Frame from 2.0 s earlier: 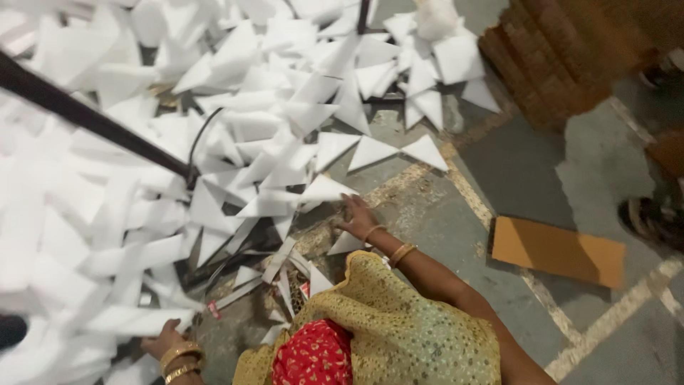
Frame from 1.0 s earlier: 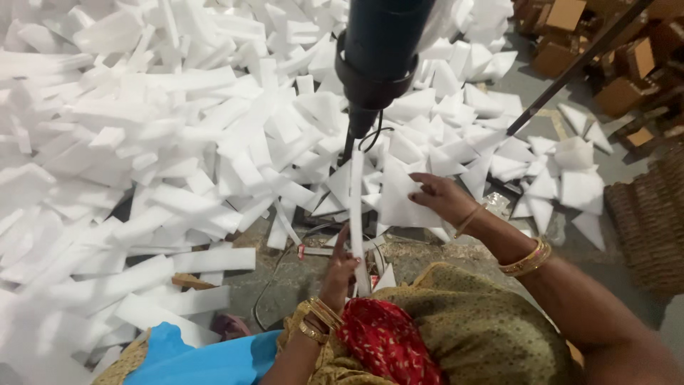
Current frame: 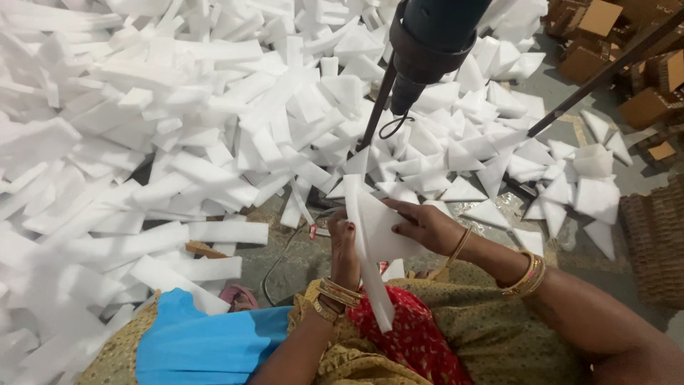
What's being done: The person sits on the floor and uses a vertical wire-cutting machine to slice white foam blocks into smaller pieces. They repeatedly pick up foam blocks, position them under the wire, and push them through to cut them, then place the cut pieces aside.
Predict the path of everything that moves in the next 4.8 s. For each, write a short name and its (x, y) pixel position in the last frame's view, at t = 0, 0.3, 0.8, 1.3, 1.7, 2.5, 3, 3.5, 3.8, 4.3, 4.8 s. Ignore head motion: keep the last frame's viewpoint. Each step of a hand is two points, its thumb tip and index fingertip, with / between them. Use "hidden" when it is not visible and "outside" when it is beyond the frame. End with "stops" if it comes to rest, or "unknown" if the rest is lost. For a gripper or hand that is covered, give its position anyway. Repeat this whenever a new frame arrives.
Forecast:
long white foam strip: (364, 252) (367, 256) (366, 256) (367, 237) (375, 172) (376, 247) (377, 248) (356, 233) (333, 240) (326, 253) (320, 260)
white foam triangle: (387, 232) (391, 227) (390, 224) (395, 204) (401, 155) (407, 213) (406, 222) (389, 246) (363, 245) (355, 263) (348, 269)
left hand: (350, 227)/(350, 213) (358, 231)/(349, 200) (357, 226)/(351, 191) (356, 198)/(358, 169) (365, 123)/(382, 124) (367, 201)/(366, 175) (364, 215)/(361, 184) (336, 211)/(350, 202) (322, 217)/(324, 204) (322, 229)/(321, 218) (316, 234)/(316, 225)
right hand: (396, 228)/(383, 197) (398, 223)/(385, 190) (398, 220)/(385, 187) (398, 198)/(388, 164) (407, 138)/(399, 118) (411, 205)/(401, 176) (405, 216)/(395, 177) (397, 232)/(392, 231) (455, 206)/(453, 189) (449, 245)/(448, 225) (456, 219)/(462, 202)

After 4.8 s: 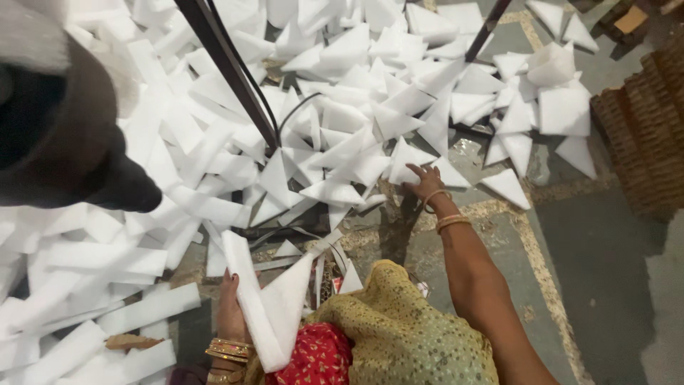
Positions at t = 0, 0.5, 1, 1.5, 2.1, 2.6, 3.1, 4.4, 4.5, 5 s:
long white foam strip: (252, 302) (262, 299) (256, 321) (256, 336) (265, 309) (255, 199) (270, 312) (263, 347) (248, 327) outside
white foam triangle: (287, 301) (299, 305) (297, 336) (297, 352) (305, 325) (298, 226) (312, 340) (296, 361) (274, 337) hidden
white foam triangle: (407, 163) (372, 187) (222, 347) (241, 338) (246, 320) (230, 245) (235, 362) outside (217, 384) hidden
left hand: (235, 277)/(237, 260) (246, 277)/(239, 252) (242, 295)/(212, 257) (251, 314)/(207, 262) (243, 279)/(223, 233) (219, 157)/(230, 131) (227, 267)/(223, 212) (286, 344)/(241, 268) (269, 324)/(231, 254) outside
right hand: (400, 186)/(403, 164) (387, 194)/(390, 181) (307, 280)/(273, 235) (314, 264)/(284, 223) (308, 255)/(278, 210) (278, 176)/(256, 137) (318, 253)/(290, 199) (298, 275)/(274, 208) (290, 269)/(262, 207) (314, 257)/(289, 233)

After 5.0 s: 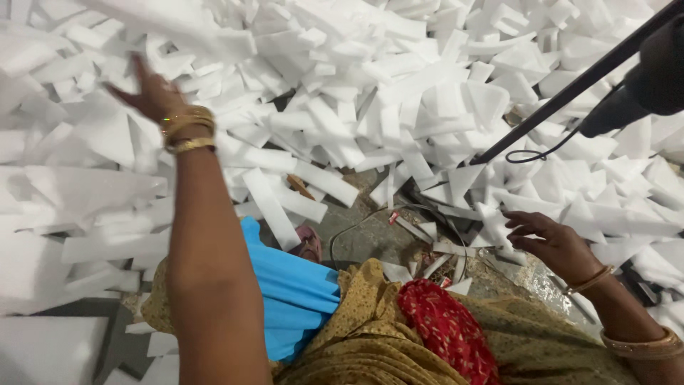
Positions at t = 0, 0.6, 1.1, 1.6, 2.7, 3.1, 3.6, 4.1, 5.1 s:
long white foam strip: (271, 210) hidden hidden (417, 205) (491, 226) (526, 230) (545, 230) (645, 189) (651, 214)
white foam triangle: hidden hidden hidden (475, 237) (469, 224) (481, 234) (490, 234) (535, 197) (542, 230)
left hand: (162, 72)/(125, 79) (261, 177)/(223, 179) (250, 197)/(234, 221) (383, 211)/(366, 185) (436, 241)/(423, 202) (458, 247)/(456, 202) (468, 250)/(469, 203) (517, 180)/(516, 153) (516, 232)/(511, 198)
right hand: (514, 239)/(505, 212) (489, 260)/(482, 242) (540, 255)/(537, 239) (482, 250)/(489, 229) (466, 225)/(469, 216) (485, 228)/(488, 215) (495, 228)/(495, 204) (547, 184)/(546, 161) (545, 225)/(549, 187)

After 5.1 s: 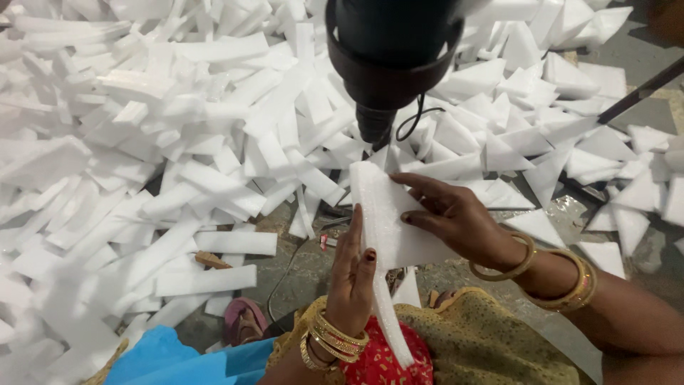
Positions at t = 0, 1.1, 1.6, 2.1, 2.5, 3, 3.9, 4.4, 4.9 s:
long white foam strip: (376, 267) (323, 257) (346, 256) (344, 254) (352, 250) (363, 260) (363, 222) (363, 242) (365, 266)
white foam triangle: (406, 227) (357, 260) (379, 264) (374, 263) (378, 269) (389, 281) (393, 241) (398, 262) (393, 294)
white foam triangle: hidden (423, 225) (432, 214) (443, 222) (397, 210) (390, 224) (396, 176) (402, 194) (392, 229)
left hand: (370, 251)/(359, 209) (313, 235)/(308, 219) (338, 231)/(330, 213) (334, 226)/(332, 210) (345, 227)/(336, 199) (362, 237)/(348, 202) (347, 163)/(347, 141) (349, 184)/(348, 144) (354, 241)/(348, 201)
right hand: (407, 220)/(394, 176) (418, 208)/(414, 196) (428, 244)/(420, 229) (425, 226)/(423, 225) (401, 188)/(393, 169) (390, 208)/(382, 187) (395, 145)/(389, 140) (408, 157)/(397, 130) (396, 212)/(383, 177)

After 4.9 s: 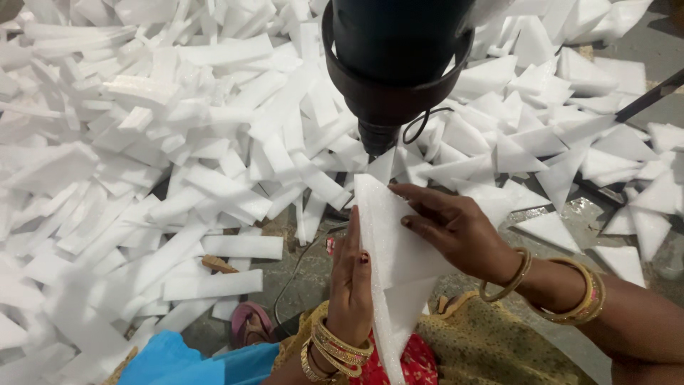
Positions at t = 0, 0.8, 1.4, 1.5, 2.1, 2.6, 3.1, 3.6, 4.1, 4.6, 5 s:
long white foam strip: (375, 280) (198, 244) hidden hidden hidden hidden hidden hidden hidden hidden hidden
white foam triangle: (404, 310) (221, 259) hidden hidden hidden hidden hidden hidden hidden hidden hidden
white foam triangle: (403, 241) (215, 212) hidden hidden hidden hidden hidden hidden hidden hidden hidden
bunch of white foam strips: hidden (290, 135) (290, 135) (290, 135) (290, 135) (290, 146) (275, 170) (276, 236) (273, 223) (280, 251) (280, 251)
white foam wedge: hidden hidden hidden hidden hidden hidden hidden hidden (329, 96) (329, 96) (314, 132)
left hand: (363, 254)/(357, 212) (189, 259)/(194, 220) (132, 175)/(127, 164) (192, 168)/(180, 153) (262, 183)/(242, 173) (280, 185)/(249, 161) (292, 212)/(267, 193) (308, 288)/(288, 244) (301, 300)/(291, 273) (306, 303)/(292, 269) (306, 298)/(289, 268)
right hand: (406, 223)/(393, 187) (395, 246)/(392, 238) (366, 243)/(365, 233) (338, 226)/(339, 210) (355, 114)/(381, 107) (341, 160)/(358, 125) (320, 204)/(324, 173) (353, 278)/(342, 246) (328, 136)/(336, 117) (320, 162)/(324, 139) (348, 214)/(344, 200)

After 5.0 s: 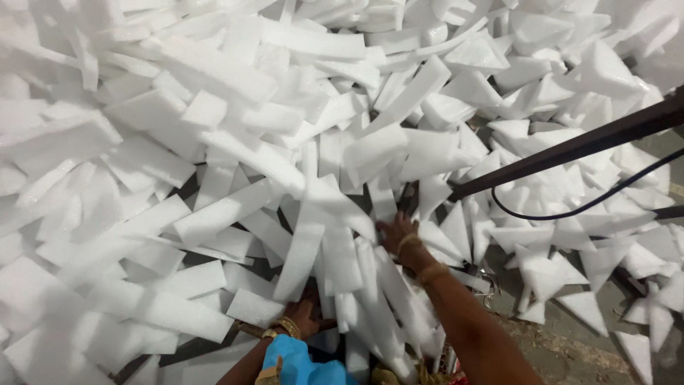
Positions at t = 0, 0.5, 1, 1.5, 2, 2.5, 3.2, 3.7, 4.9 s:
white foam wedge: (376, 153) (346, 133) (346, 133) (364, 192) hidden hidden hidden hidden hidden
left hand: (337, 324)/(314, 285) (337, 322)/(316, 287) (340, 320)/(319, 286) (333, 321)/(319, 293) (328, 314)/(314, 299) (346, 274)/(325, 277) (331, 258)/(328, 235) (350, 253)/(347, 199) (290, 211)/(247, 181)
right hand: (383, 241)/(380, 225) (408, 258)/(398, 260) (357, 160)/(374, 152) (389, 200)/(386, 184) (446, 124)/(463, 114) (413, 170)/(429, 160) (429, 195)/(439, 182) (400, 247)/(400, 239) (363, 175)/(370, 167)

